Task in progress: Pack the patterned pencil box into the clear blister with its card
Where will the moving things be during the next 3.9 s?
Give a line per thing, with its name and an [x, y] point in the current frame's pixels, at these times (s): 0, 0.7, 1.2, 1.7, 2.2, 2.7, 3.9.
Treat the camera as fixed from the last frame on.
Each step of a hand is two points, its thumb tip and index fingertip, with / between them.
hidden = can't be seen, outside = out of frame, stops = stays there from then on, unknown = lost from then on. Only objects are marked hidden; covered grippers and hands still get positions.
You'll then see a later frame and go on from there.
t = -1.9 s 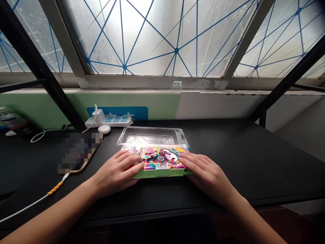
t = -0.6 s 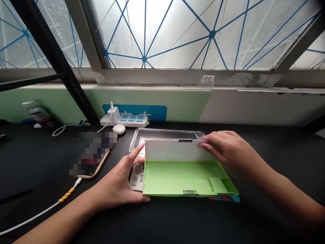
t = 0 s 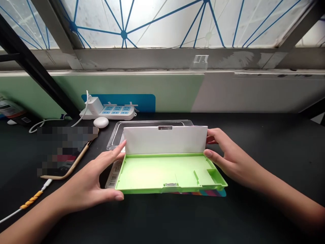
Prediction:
patterned green pencil box: [169, 166] [164, 166] [165, 166] [164, 168] [159, 168] [161, 170] [157, 170]
left hand: [123, 190]/[123, 143] [107, 162]/[122, 155] [124, 173]/[126, 146] [124, 186]/[125, 146] [124, 187]/[121, 142] [124, 187]/[122, 143] [123, 187]/[125, 144]
right hand: [203, 149]/[197, 137] [202, 171]/[196, 154] [199, 160]/[192, 150] [187, 159]/[180, 150] [162, 152]/[165, 156] [165, 150]/[166, 156] [168, 151]/[166, 152]

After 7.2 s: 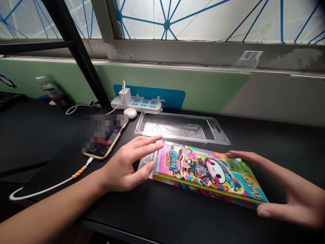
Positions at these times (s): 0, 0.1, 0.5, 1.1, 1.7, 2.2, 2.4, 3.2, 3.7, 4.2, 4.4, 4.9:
patterned green pencil box: [206, 171] [207, 171] [212, 151] [184, 125] [186, 135] [187, 137] [186, 136] [174, 144] [175, 144] [195, 159] [195, 159] [198, 152]
colorful printed backing card: [196, 188] [196, 188] [196, 188] [196, 188] [200, 187] [211, 190] [210, 192] [270, 170] [274, 170] [257, 181] [267, 184] [200, 166]
clear plastic blister tray: [180, 128] [180, 128] [180, 128] [180, 128] [190, 134] [191, 138] [190, 137] [178, 146] [179, 146] [196, 162] [185, 159] [192, 153]
left hand: [152, 165]/[168, 146] [157, 173]/[170, 146] [164, 157]/[172, 126] [159, 130]/[156, 116] [176, 153]/[178, 126] [177, 157]/[174, 134] [174, 148]/[171, 133] [168, 144]/[172, 131] [168, 145]/[173, 131] [181, 152]/[186, 139] [161, 119]/[168, 116] [161, 120]/[168, 120]

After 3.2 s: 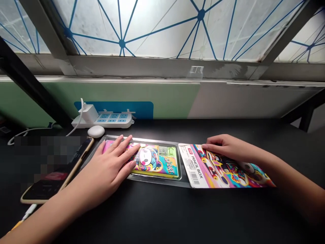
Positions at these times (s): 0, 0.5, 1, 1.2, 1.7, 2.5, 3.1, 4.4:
patterned green pencil box: [142, 160] [143, 159] [152, 179] [152, 179] [155, 170] [159, 158] [159, 161] [160, 166]
colorful printed backing card: [223, 167] [225, 167] [213, 183] [220, 184] [163, 182] [157, 167] [155, 174] [161, 161]
clear plastic blister tray: [145, 162] [146, 161] [153, 182] [143, 180] [151, 171] [160, 159] [160, 164] [160, 165]
left hand: [134, 162]/[140, 145] [135, 163]/[141, 145] [135, 175]/[144, 157] [114, 141]/[125, 133] [115, 142]/[128, 138] [128, 165]/[124, 168] [145, 201]/[155, 155] [128, 173]/[137, 149]
right hand: [201, 149]/[214, 154] [203, 145]/[214, 150] [190, 156]/[197, 160] [199, 172]/[195, 158] [136, 171]/[147, 159] [196, 168]/[198, 168] [179, 179]/[173, 149] [184, 170]/[182, 138]

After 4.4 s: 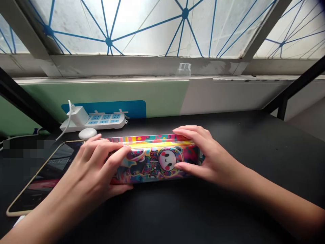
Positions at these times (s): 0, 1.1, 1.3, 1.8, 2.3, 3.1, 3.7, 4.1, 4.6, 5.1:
patterned green pencil box: [155, 161] hidden hidden hidden hidden [120, 166] hidden hidden hidden [144, 149]
colorful printed backing card: [155, 156] [155, 160] [155, 160] [155, 160] [156, 158] [172, 156] [178, 151] [178, 150] [178, 148] [225, 147]
clear plastic blister tray: [155, 160] hidden hidden hidden hidden [119, 177] [105, 148] [104, 148] [104, 147] [146, 151]
left hand: [124, 171]/[131, 146] [135, 184]/[134, 144] [133, 184]/[133, 144] [132, 184]/[132, 145] [131, 184]/[131, 145] [132, 184]/[128, 144] [143, 179]/[134, 145] [141, 178]/[131, 145] [134, 169]/[130, 143] [123, 167]/[123, 142]
right hand: [178, 163]/[174, 132] [176, 193]/[164, 166] [177, 193]/[164, 164] [175, 194]/[159, 153] [180, 194]/[161, 150] [189, 176]/[187, 149] [163, 177]/[155, 156] [172, 185]/[165, 165] [164, 175]/[152, 159] [220, 158]/[205, 152]

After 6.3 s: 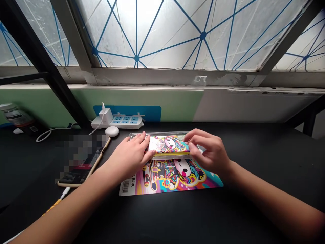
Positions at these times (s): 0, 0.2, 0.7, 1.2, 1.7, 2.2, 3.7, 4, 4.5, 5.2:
patterned green pencil box: [168, 145] [167, 145] [165, 146] [165, 146] [167, 145] [166, 143] [179, 181] [181, 183] [178, 180] [174, 178]
left hand: [154, 150]/[150, 137] [154, 150]/[150, 137] [154, 150]/[150, 137] [154, 150]/[150, 137] [155, 150]/[151, 139] [150, 147]/[149, 132] [134, 197]/[132, 152] [135, 196]/[135, 161] [129, 175]/[136, 172] [137, 183]/[136, 164]
right hand: [190, 145]/[191, 153] [189, 141]/[191, 148] [184, 144]/[188, 150] [185, 146]/[185, 147] [177, 154]/[177, 139] [180, 146]/[183, 138] [212, 154]/[205, 158] [221, 162]/[210, 162] [226, 188]/[207, 166] [199, 162]/[200, 160]

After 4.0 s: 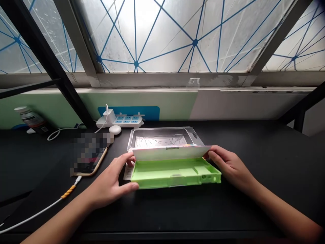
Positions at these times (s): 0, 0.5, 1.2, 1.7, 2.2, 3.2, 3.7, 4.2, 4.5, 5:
patterned green pencil box: [174, 169] [171, 166] [169, 166] [167, 164] [165, 164] [170, 162] [172, 163] [166, 124] [165, 133] [164, 136]
left hand: [135, 180]/[135, 152] [131, 162]/[137, 162] [138, 170]/[137, 156] [140, 185]/[139, 156] [140, 177]/[140, 152] [128, 165]/[135, 150] [135, 175]/[136, 150] [151, 144]/[146, 123] [148, 148]/[145, 133] [149, 147]/[147, 134]
right hand: [207, 152]/[200, 153] [210, 172]/[197, 156] [190, 153]/[193, 152] [158, 156]/[160, 155] [165, 161]/[162, 159] [203, 172]/[195, 148] [202, 177]/[196, 149] [190, 136]/[189, 118] [185, 141]/[184, 126] [184, 143]/[180, 134]

